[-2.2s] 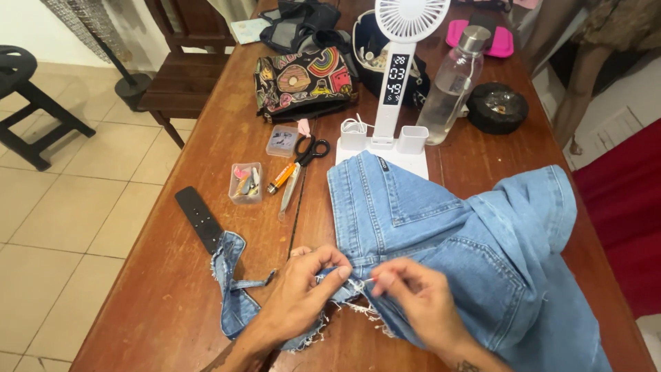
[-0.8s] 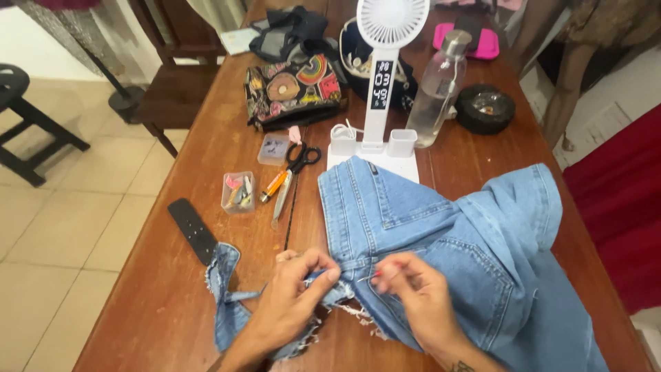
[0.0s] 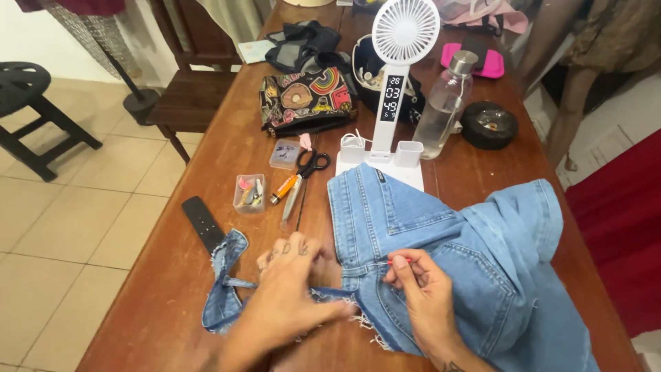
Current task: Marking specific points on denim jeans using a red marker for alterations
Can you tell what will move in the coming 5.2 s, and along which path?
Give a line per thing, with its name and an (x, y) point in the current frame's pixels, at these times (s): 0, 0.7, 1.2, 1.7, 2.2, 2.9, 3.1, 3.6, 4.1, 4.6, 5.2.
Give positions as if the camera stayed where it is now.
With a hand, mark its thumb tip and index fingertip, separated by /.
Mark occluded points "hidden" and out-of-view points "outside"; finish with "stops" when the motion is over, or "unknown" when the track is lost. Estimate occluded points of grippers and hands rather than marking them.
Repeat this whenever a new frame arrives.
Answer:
light blue denim jeans: (461, 265) (456, 267) (452, 269) (459, 274) (461, 271) (452, 255) stops
red-handled seam ripper: (397, 261) (380, 278) (385, 273) (408, 277) (390, 277) (382, 281) (380, 284) (379, 280) (361, 295) (379, 280) (357, 296)
frayed denim waistband strip: (220, 301) (219, 305) (238, 312) (227, 315) (223, 312) (229, 306) (228, 304) (229, 307) (229, 306) (235, 308) (234, 306)
left hand: (355, 312)/(332, 265) (346, 279)/(336, 292) (376, 306)/(359, 314) (362, 300)/(350, 301) (353, 289)/(348, 293) (349, 280)/(345, 290) (350, 279)/(345, 290) (347, 276)/(343, 289) (347, 276)/(342, 289) (343, 268)/(345, 281) (344, 269)/(344, 283)
right hand: (396, 259)/(389, 258) (383, 275)/(374, 277) (392, 271)/(383, 271) (415, 273)/(406, 275) (385, 276)/(379, 282) (380, 279)/(374, 284) (375, 285)/(368, 287) (382, 278)/(376, 281) (360, 300)/(351, 290) (382, 277)/(374, 277) (363, 297)/(355, 287)

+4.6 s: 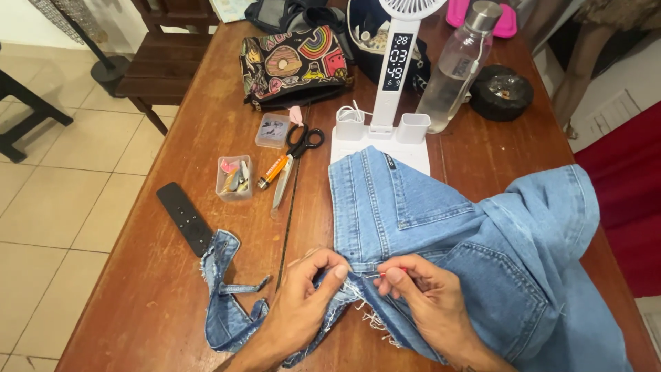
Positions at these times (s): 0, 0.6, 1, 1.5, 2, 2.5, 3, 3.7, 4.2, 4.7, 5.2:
light blue denim jeans: (470, 253) (467, 254) (471, 255) (469, 258) (468, 257) (467, 255) (465, 256) (463, 255) (461, 258) (457, 261) (467, 258)
red-handled seam ripper: (384, 274) (362, 295) (394, 262) (399, 263) (379, 278) (379, 277) (371, 285) (377, 276) (370, 283) (377, 277) (388, 266)
frayed denim waistband strip: (224, 316) (223, 315) (215, 317) (209, 322) (209, 320) (209, 315) (209, 315) (206, 313) (206, 314) (199, 317) (209, 322)
left hand: (345, 265)/(348, 279) (347, 266)/(347, 282) (371, 289)/(350, 283) (348, 278)/(344, 291) (348, 278)/(341, 290) (346, 277)/(339, 289) (346, 277)/(336, 291) (343, 274)/(334, 289) (346, 278)/(340, 291) (334, 270)/(326, 284) (349, 274)/(347, 287)
right hand: (387, 270)/(379, 270) (369, 296)/(359, 286) (387, 269)/(386, 257) (402, 262)/(391, 261) (380, 275)/(371, 277) (379, 278)/(371, 278) (369, 288)/(360, 285) (380, 273)/(369, 275) (372, 280)/(363, 285) (382, 272)/(374, 275) (389, 269)/(389, 263)

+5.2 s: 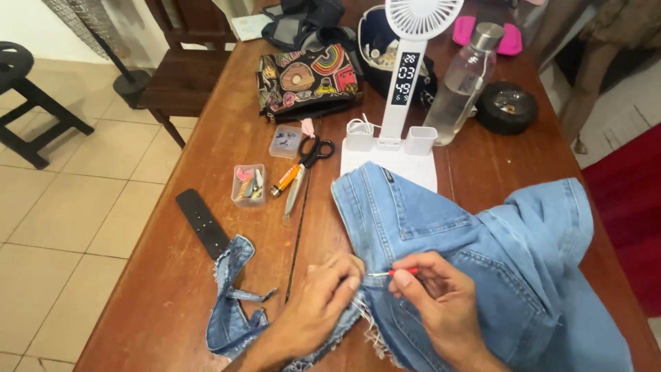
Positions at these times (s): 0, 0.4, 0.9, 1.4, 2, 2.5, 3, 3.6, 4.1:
light blue denim jeans: (472, 265) (471, 265) (466, 263) (462, 255) (457, 259) (458, 258) (457, 258) (456, 256) (451, 256)
red-handled seam ripper: (396, 272) (394, 272) (377, 280) (380, 277) (388, 277) (385, 282) (391, 276) (387, 279) (370, 301)
left hand: (358, 277)/(356, 290) (373, 303)/(363, 302) (347, 277)/(344, 286) (346, 276)/(343, 284) (353, 279)/(353, 288) stops
right hand: (397, 275)/(397, 269) (396, 272)/(396, 267) (382, 281)/(373, 277) (384, 279)/(379, 275) (395, 269)/(387, 274) (392, 279)/(384, 280) (399, 265)/(392, 277) (394, 271)/(388, 280) (374, 292)/(368, 299)

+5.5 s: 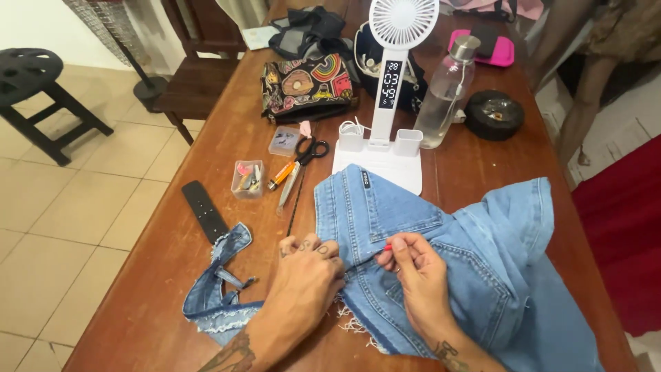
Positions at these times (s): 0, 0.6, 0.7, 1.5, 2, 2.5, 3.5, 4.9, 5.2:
light blue denim jeans: (446, 261) (448, 261) (445, 260) (432, 249) (427, 247) (421, 249) (413, 250) stops
red-handled seam ripper: (386, 249) (388, 245) (384, 249) (369, 268) (361, 272) (354, 275) (344, 285) (355, 288) (372, 277)
left hand: (344, 282)/(332, 285) (354, 284)/(337, 290) (345, 289)/(332, 292) (343, 276)/(338, 288) (333, 266)/(327, 289) (329, 267)/(320, 289) (337, 271)/(320, 291) (332, 274)/(311, 292) (335, 291)/(305, 296)
right hand: (395, 241)/(387, 244) (392, 238)/(384, 245) (391, 239)/(382, 248) (378, 255)/(369, 269) (369, 261)/(361, 269) (361, 265)/(354, 274) (349, 271)/(345, 291) (363, 261)/(356, 283) (375, 256)/(369, 278)

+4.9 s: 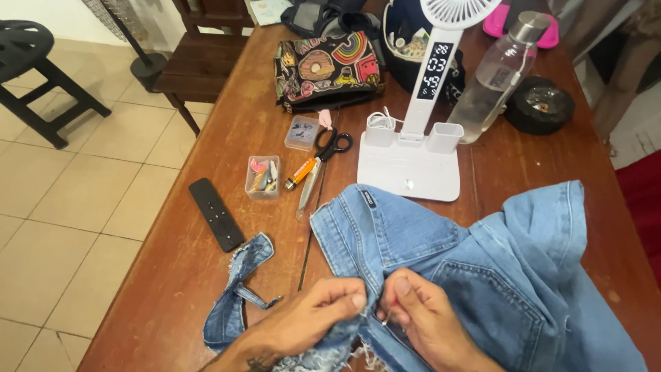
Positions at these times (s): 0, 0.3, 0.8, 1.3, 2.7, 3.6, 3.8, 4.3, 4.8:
light blue denim jeans: (460, 276) (463, 278) (476, 272) (479, 273) (471, 266) stops
red-handled seam ripper: (389, 312) (408, 299) (426, 281) (426, 279) (392, 287) (393, 287) (394, 285) (388, 293) (395, 286)
left hand: (365, 299)/(342, 318) (370, 319)/(335, 323) (369, 304)/(352, 298) (372, 300)/(368, 306) (365, 301)/(361, 305) stops
right hand: (399, 281)/(389, 305) (412, 276)/(404, 299) (432, 259)/(421, 283) (434, 259)/(420, 278) (400, 275)/(386, 288) (398, 270)/(387, 289) (401, 269)/(389, 286) (393, 277)/(383, 296) (403, 272)/(389, 288)

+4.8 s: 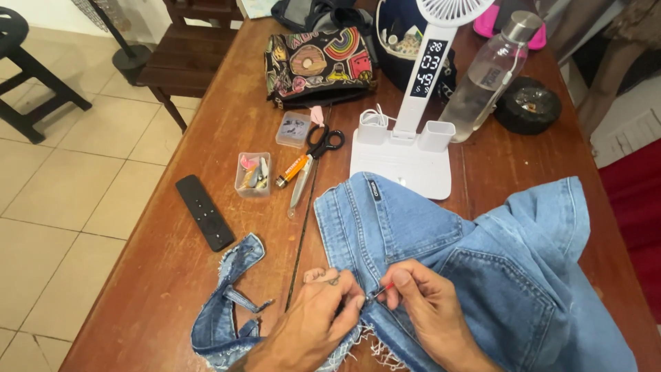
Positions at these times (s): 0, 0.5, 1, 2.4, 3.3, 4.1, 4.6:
red-handled seam ripper: (387, 286) (380, 295) (404, 269) (386, 285) (376, 295) (388, 286) (390, 281)
left hand: (359, 298)/(353, 305) (360, 299)/(352, 308) (356, 289)/(351, 298) (360, 288)/(354, 303) (360, 292)/(355, 305) (360, 291)/(359, 302) (379, 312)/(350, 305)
right hand: (395, 272)/(382, 288) (385, 279)/(374, 294) (418, 259)/(400, 267) (395, 272)/(381, 283) (386, 287)/(372, 300) (398, 275)/(383, 286) (403, 267)/(385, 281)

